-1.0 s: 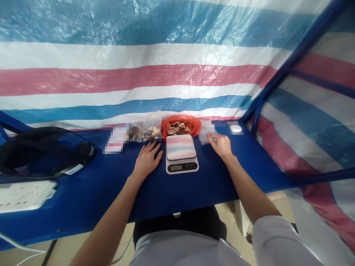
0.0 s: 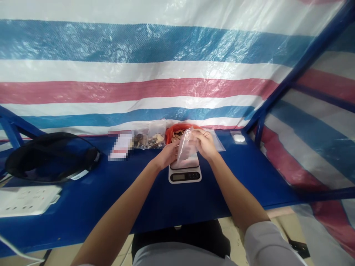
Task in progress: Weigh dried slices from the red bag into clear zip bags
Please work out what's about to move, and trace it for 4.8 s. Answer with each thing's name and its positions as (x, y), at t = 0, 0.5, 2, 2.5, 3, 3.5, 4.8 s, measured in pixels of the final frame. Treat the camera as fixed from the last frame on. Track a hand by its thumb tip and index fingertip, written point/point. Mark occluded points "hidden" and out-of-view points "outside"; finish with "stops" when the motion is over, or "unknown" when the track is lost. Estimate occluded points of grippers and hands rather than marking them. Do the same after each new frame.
clear zip bag: (186, 147) (185, 144) (176, 149) (178, 152) (178, 151) (178, 154) (178, 151)
right hand: (191, 132)/(191, 133) (198, 132)/(195, 135) (187, 126)/(183, 131) (180, 138)/(178, 139) (179, 138)/(178, 140) (180, 140)/(179, 142) (183, 141)/(183, 143)

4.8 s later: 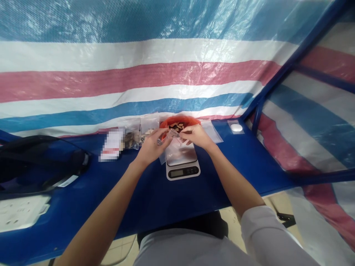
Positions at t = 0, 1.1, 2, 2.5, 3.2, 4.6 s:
clear zip bag: (174, 147) (173, 137) (173, 137) (173, 135) (163, 132) (168, 134)
left hand: (173, 138)/(171, 131) (181, 140)/(169, 118) (179, 141)/(169, 119) (180, 139)/(173, 122) (172, 131)/(165, 121) (173, 133)/(170, 124)
right hand: (179, 136)/(178, 138) (176, 127)/(174, 132) (174, 137)/(174, 140) (175, 131)/(172, 131) (185, 128)/(183, 129) (187, 127)/(186, 128)

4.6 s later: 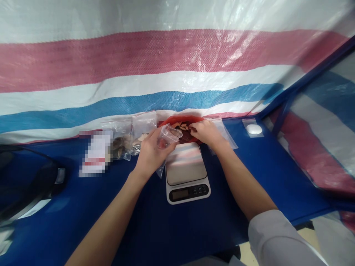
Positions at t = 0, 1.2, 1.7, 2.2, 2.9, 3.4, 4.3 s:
clear zip bag: (168, 143) (174, 149) (175, 147) (170, 151) (158, 150) stops
left hand: (176, 141)/(171, 129) (184, 151)/(180, 129) (185, 149)/(179, 127) (178, 154)/(172, 133) (168, 148)/(160, 131) (169, 148)/(161, 130) (169, 148)/(163, 131)
right hand: (192, 129)/(191, 129) (184, 142)/(185, 150) (184, 137)/(176, 134) unknown

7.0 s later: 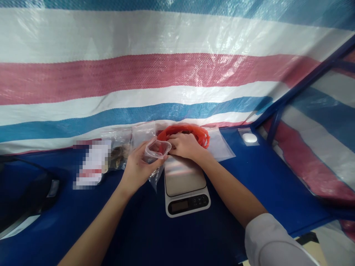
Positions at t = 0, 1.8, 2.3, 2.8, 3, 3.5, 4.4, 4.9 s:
clear zip bag: (157, 157) (164, 160) (162, 158) (158, 157) (158, 157) (159, 156) (161, 157) (164, 161)
left hand: (168, 156)/(159, 139) (173, 161)/(171, 144) (171, 159)/(165, 141) (168, 155)/(161, 138) (168, 155)/(162, 139) (168, 155)/(162, 139) (169, 157)/(163, 141) (173, 162)/(170, 141)

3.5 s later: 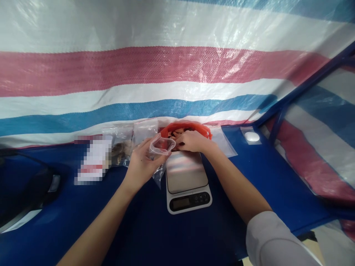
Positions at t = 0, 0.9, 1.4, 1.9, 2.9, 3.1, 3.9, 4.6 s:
clear zip bag: (161, 153) (163, 154) (166, 158) (163, 158) (188, 167) (189, 168) (190, 163) (190, 163)
small handful of dried slices: hidden (176, 135) hidden hidden (177, 174) (180, 172) (179, 165) (179, 165)
left hand: (170, 152)/(164, 135) (171, 154)/(166, 137) (175, 159)/(172, 138) (175, 156)/(167, 133) (177, 180)/(173, 160) (178, 179)/(175, 161) (160, 185)/(158, 167) (161, 184)/(160, 167)
right hand: (175, 147)/(172, 149) (176, 141)/(173, 138) unknown

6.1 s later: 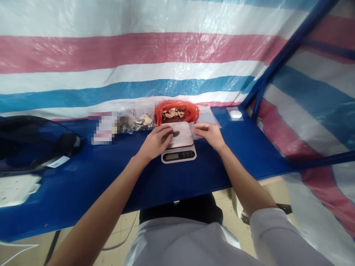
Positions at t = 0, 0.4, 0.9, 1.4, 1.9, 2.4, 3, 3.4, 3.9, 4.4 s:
clear zip bag: (180, 133) (178, 132) (174, 133) (176, 132) (174, 136) (174, 137) (177, 139) (177, 140) stops
small handful of dried slices: (172, 134) (172, 138) (170, 143) (176, 143) (174, 147) (175, 149) (178, 150) stops
left hand: (172, 135)/(174, 130) (174, 125)/(176, 122) (177, 117)/(178, 121) (169, 115)/(169, 119) (166, 119)/(167, 123) (165, 121)/(165, 125) (168, 122)/(168, 124) (168, 123)/(167, 126) (174, 121)/(171, 124) (176, 123)/(174, 124)
right hand: (192, 131)/(192, 127) (189, 126)/(188, 123) (184, 119)/(179, 118) (182, 114)/(183, 116) (182, 117)/(182, 119) (182, 117)/(183, 122) (181, 118)/(182, 122) (179, 119)/(179, 123) stops

